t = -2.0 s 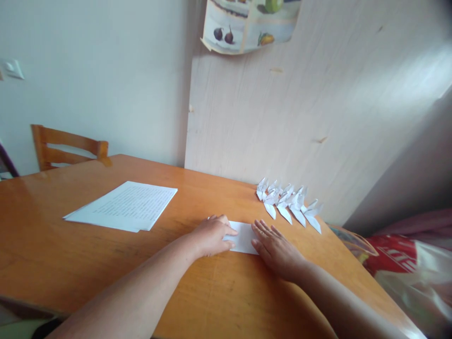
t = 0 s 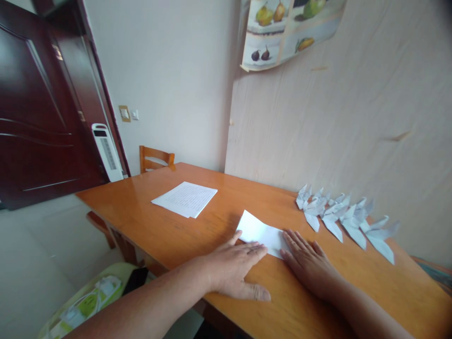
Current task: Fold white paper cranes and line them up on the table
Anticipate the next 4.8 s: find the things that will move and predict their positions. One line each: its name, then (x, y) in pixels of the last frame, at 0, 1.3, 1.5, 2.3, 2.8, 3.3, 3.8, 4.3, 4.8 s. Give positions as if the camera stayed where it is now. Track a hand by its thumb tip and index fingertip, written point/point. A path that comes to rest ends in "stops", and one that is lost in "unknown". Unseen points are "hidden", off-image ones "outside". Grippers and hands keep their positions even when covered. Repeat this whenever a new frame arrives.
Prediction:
white printed sheet of paper: (271, 239) (265, 238) (264, 239) (272, 238) (272, 240) (271, 236) (277, 218) (283, 240) (283, 253)
left hand: (273, 304)/(272, 249) (243, 230)/(242, 218) (255, 222)/(252, 211) (263, 232)/(259, 216) (261, 238)/(255, 225) (262, 222)/(256, 220) (266, 209)/(255, 210) (264, 204)/(265, 215) (277, 221)/(279, 225)
right hand: (284, 254)/(283, 234) (283, 253)/(282, 234) (282, 252)/(283, 233) (299, 241)/(300, 227) (296, 246)/(295, 230) (300, 239)/(304, 222) (307, 226)/(296, 226) (308, 229)/(299, 228) (297, 239)/(289, 240)

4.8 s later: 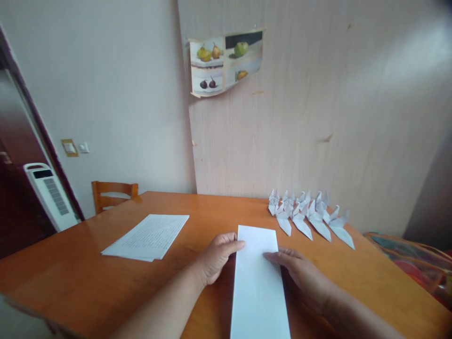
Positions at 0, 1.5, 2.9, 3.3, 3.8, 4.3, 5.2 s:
white printed sheet of paper: (258, 278) (270, 316) (249, 284) (247, 261) (257, 276) (264, 282) (260, 254)
left hand: (246, 242)/(250, 245) (247, 255)/(247, 256) (231, 242)/(227, 247) (229, 234)/(226, 241) (237, 242)/(236, 248) (252, 251)/(257, 251) (225, 235)/(228, 238)
right hand: (268, 256)/(263, 259) (268, 278)/(275, 288) (291, 266)/(292, 274) (295, 236)/(289, 236) (275, 251)/(274, 259) (271, 256)/(269, 264) (286, 241)/(283, 247)

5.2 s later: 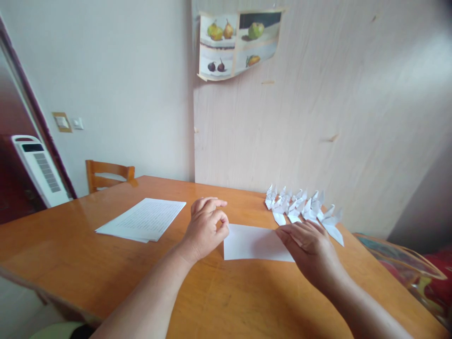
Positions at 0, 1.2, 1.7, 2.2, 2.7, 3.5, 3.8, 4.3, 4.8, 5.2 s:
white printed sheet of paper: (256, 243) (257, 232) (258, 229) (249, 237) (248, 260) (256, 269) (257, 263) (254, 264) stops
left hand: (222, 223)/(225, 226) (234, 219)/(234, 216) (238, 228)/(241, 223) (242, 227)/(244, 223) (248, 232)/(239, 233) (253, 250)/(244, 243) (236, 247)/(236, 240) (233, 249)/(227, 219) (228, 252)/(223, 214) (229, 251)/(241, 233)
right hand: (282, 233)/(278, 238) (281, 228)/(276, 231) (282, 227)/(275, 227) (270, 232)/(265, 235) (269, 235)/(267, 224) (270, 248)/(268, 219) (281, 250)/(270, 225) (289, 262)/(273, 251) (291, 268)/(273, 252) (291, 268)/(273, 253)

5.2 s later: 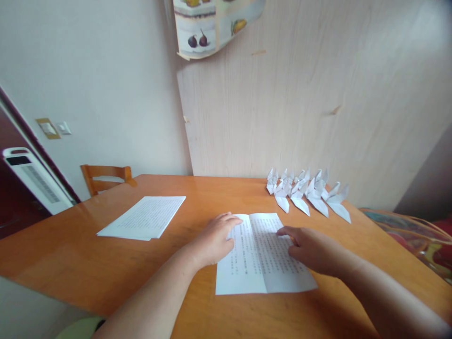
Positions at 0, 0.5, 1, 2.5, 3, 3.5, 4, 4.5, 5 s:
white printed sheet of paper: (258, 252) (258, 249) (254, 249) (253, 227) (259, 227) (258, 227) (258, 230) (256, 228) (258, 238)
left hand: (232, 240)/(243, 221) (247, 247)/(261, 241) (247, 245)/(259, 241) (220, 200)/(224, 202) (259, 253)/(267, 234) (251, 243)/(263, 231) (250, 248)/(262, 246) (249, 245)/(259, 240) (251, 258)/(255, 259)
right hand: (297, 250)/(278, 237) (295, 234)/(282, 223) (288, 249)/(266, 229) (279, 224)/(292, 243) (277, 224)/(287, 234) (273, 243)/(261, 233) (278, 245)/(270, 246) (277, 245)/(263, 237) (283, 254)/(276, 260)

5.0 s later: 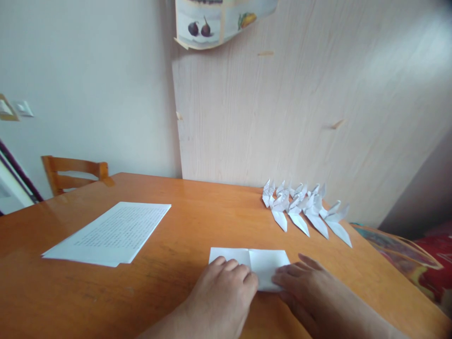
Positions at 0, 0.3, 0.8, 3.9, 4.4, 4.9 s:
left hand: (247, 295)/(251, 295) (268, 328)/(260, 292) (266, 326)/(255, 286) (262, 301)/(257, 275) (263, 299)/(256, 277) (265, 310)/(258, 275)
right hand: (286, 291)/(277, 297) (287, 311)/(278, 296) (283, 314)/(272, 285) unknown

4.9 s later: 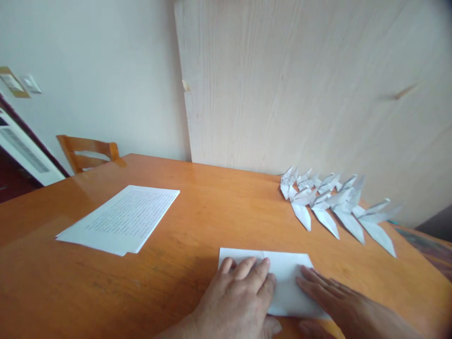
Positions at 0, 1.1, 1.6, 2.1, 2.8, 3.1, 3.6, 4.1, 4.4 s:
left hand: (283, 325)/(275, 280) (262, 297)/(275, 281) (261, 298)/(275, 279) (264, 297)/(275, 278) (263, 297)/(275, 278) (263, 297)/(275, 277) (262, 297)/(274, 277) (263, 297)/(275, 277) (263, 292)/(275, 276)

